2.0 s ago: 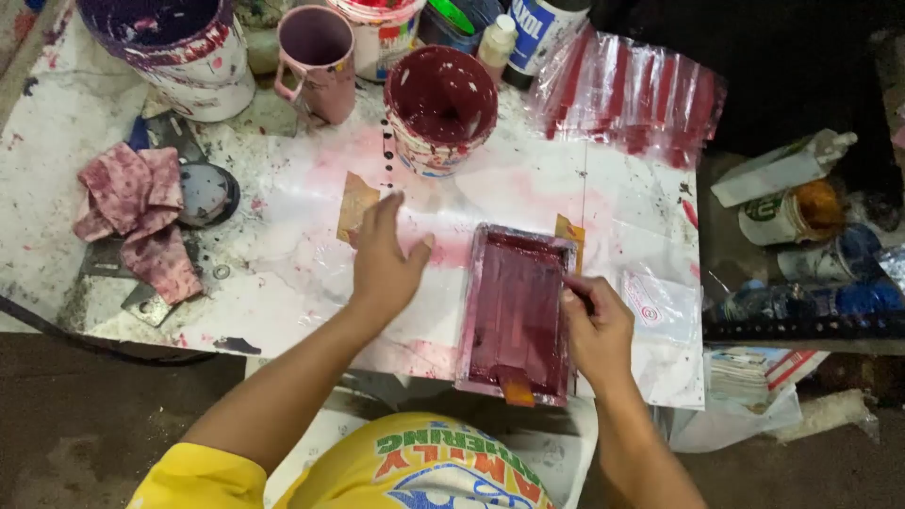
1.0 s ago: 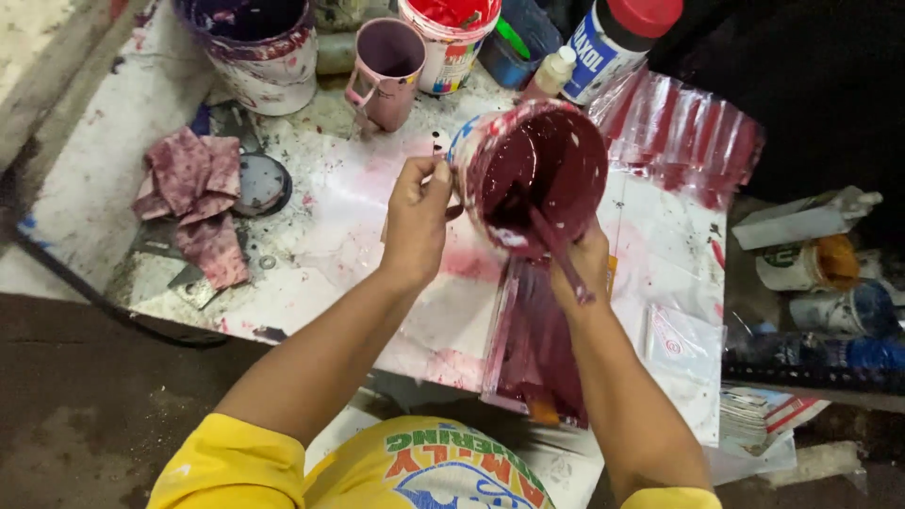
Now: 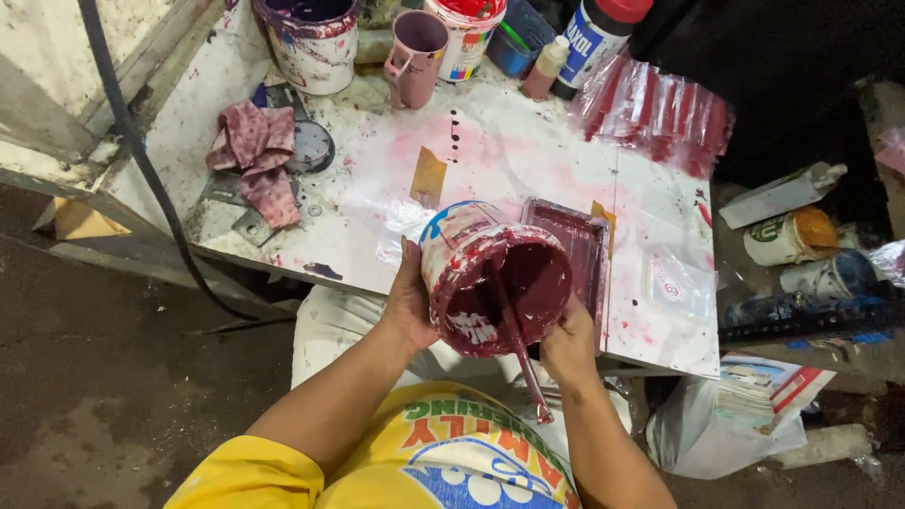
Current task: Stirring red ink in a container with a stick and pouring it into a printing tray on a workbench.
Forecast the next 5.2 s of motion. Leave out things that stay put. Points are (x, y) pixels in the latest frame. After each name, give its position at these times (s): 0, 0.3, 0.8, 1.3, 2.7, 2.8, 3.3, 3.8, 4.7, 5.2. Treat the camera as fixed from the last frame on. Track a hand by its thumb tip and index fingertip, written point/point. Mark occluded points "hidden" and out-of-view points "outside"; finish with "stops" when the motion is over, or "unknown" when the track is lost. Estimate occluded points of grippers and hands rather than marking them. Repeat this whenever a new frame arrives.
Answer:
paint-stained white tub of dark red ink: (495, 279) (481, 257) (488, 255) (498, 261) (499, 261) (491, 258) (492, 263) (496, 267) (487, 266) (485, 262)
red ink-coated stirring stick: (519, 344) (510, 310) (535, 302) (560, 265) (550, 266) (548, 279) (551, 273) (525, 286) (518, 304) (514, 304)
left hand: (412, 242)/(472, 238) (406, 224)/(454, 222) (419, 217)/(459, 227) (431, 221)/(468, 234) (435, 220)/(468, 228) (430, 215)/(464, 224) (427, 223)/(462, 235) (435, 226)/(459, 230) (425, 226)/(459, 234) (421, 221)/(459, 232)
right hand: (532, 300)/(525, 303) (519, 395)/(561, 342) (541, 335)/(545, 325) (568, 300)/(567, 278) (551, 306)/(550, 285) (554, 315)/(554, 301) (557, 307)/(557, 294) (533, 324)/(530, 302) (533, 333)/(526, 327) (531, 339)/(524, 323)

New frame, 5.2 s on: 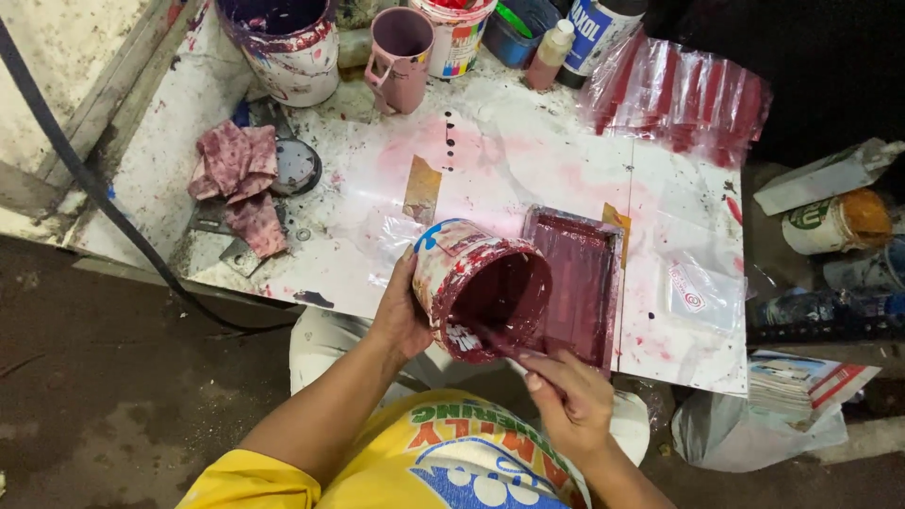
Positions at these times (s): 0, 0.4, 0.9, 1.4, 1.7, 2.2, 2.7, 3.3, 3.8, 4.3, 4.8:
red ink-coated stirring stick: (508, 346) (527, 341) (531, 344) (526, 343) (549, 330) (553, 324) (548, 326) (551, 323) (551, 322) (528, 344) (553, 326)
right hand: (529, 378)/(523, 360) (536, 374)/(533, 360) (548, 373)/(538, 362) (544, 378)/(537, 359) (566, 368)/(566, 346) (569, 363)/(569, 340) (566, 363)/(563, 344) (563, 364)/(566, 340) (563, 368)/(565, 342) (569, 380)/(557, 361) (571, 376)/(571, 350)

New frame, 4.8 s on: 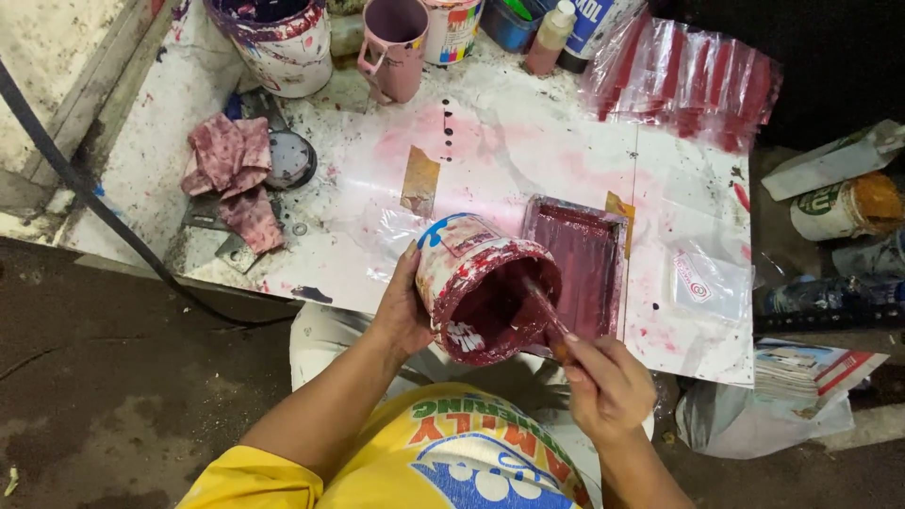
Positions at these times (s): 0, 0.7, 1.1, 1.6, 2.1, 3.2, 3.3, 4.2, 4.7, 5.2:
red ink-coated stirring stick: (554, 320) (511, 338) (542, 317) (516, 340) (547, 326) (512, 339) (514, 340) (544, 331) (531, 332) (542, 332)
right hand: (572, 370)/(573, 344) (547, 366)/(537, 352) (555, 360)/(555, 339) (551, 368)/(539, 353) (557, 361)/(560, 343) (537, 373)/(533, 350) (545, 373)/(538, 358) (560, 358)/(556, 342) (570, 358)/(558, 341) (560, 360)/(553, 343)

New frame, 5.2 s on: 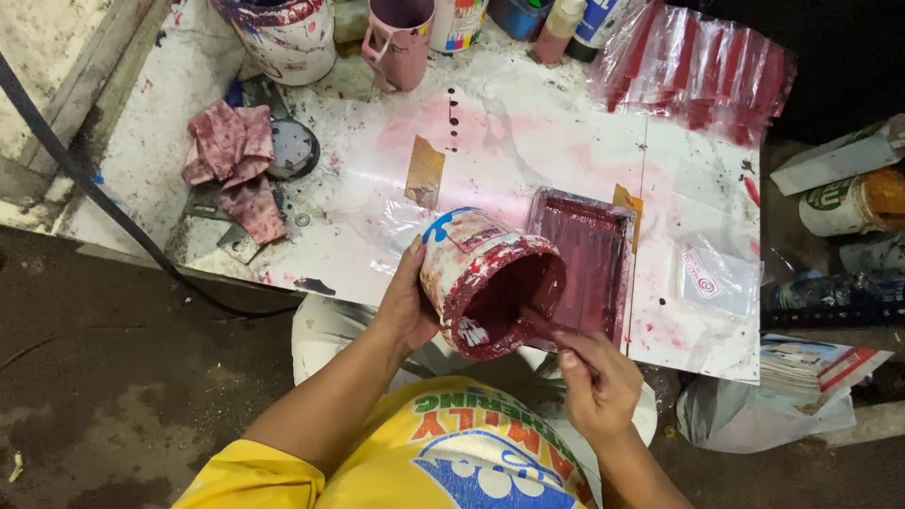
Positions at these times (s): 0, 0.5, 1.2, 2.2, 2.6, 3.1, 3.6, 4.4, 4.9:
right hand: (565, 356)/(558, 339) (575, 353)/(568, 335) (578, 353)/(573, 333) (575, 353)/(570, 337) (565, 357)/(554, 342) (585, 356)/(578, 334) (566, 358)/(551, 343) (590, 356)/(578, 334) (562, 364)/(552, 348)

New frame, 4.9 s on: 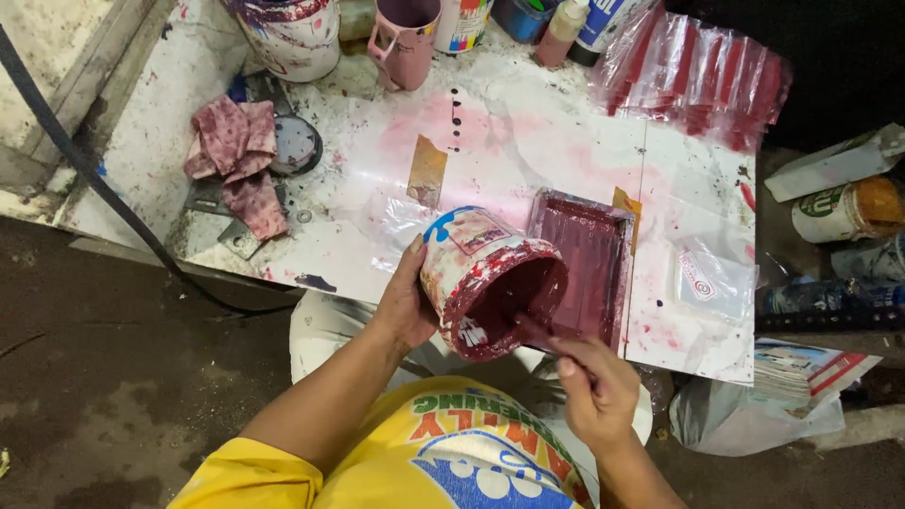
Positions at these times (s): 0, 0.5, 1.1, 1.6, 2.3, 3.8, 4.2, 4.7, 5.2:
red ink-coated stirring stick: (542, 335) (548, 328) (533, 332) (554, 322) (543, 333) (539, 337) (541, 334) (560, 331) (550, 341)
left hand: (421, 240)/(456, 239) (420, 241)/(458, 241) (419, 239)/(459, 245) (422, 241)/(460, 240) (420, 239)/(462, 241) (423, 240)/(468, 249) (434, 242)/(475, 242) (431, 248)/(467, 247) (432, 244)/(465, 244)
right hand: (561, 362)/(552, 347) (584, 361)/(572, 339) (583, 361)/(568, 345) (571, 355)/(566, 337) (565, 361)/(554, 343) (579, 374)/(566, 354) (586, 381)/(572, 360) (573, 373)/(575, 349) (560, 369)/(555, 354)

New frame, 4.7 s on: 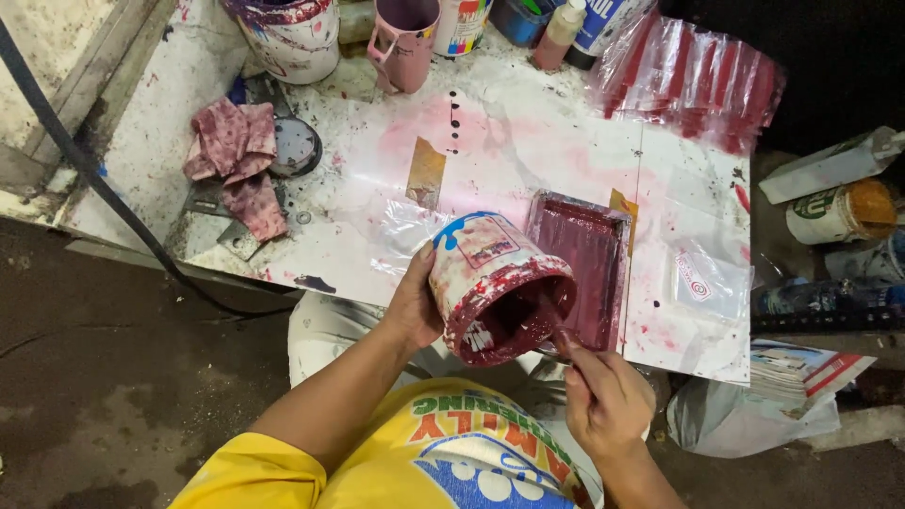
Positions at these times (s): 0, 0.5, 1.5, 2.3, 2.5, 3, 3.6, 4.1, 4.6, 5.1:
red ink-coated stirring stick: (559, 331) (548, 341) (562, 328) (532, 337) (552, 326) (556, 327) (533, 339) (555, 326) (527, 338) (559, 327)
right hand: (572, 372)/(573, 349) (559, 369)/(553, 355) (584, 366)/(583, 348) (572, 367)/(560, 350) (566, 359)/(564, 342) (592, 359)/(581, 339) (561, 366)/(552, 355) (566, 369)/(570, 346) (562, 369)/(547, 355) (575, 357)/(573, 338)

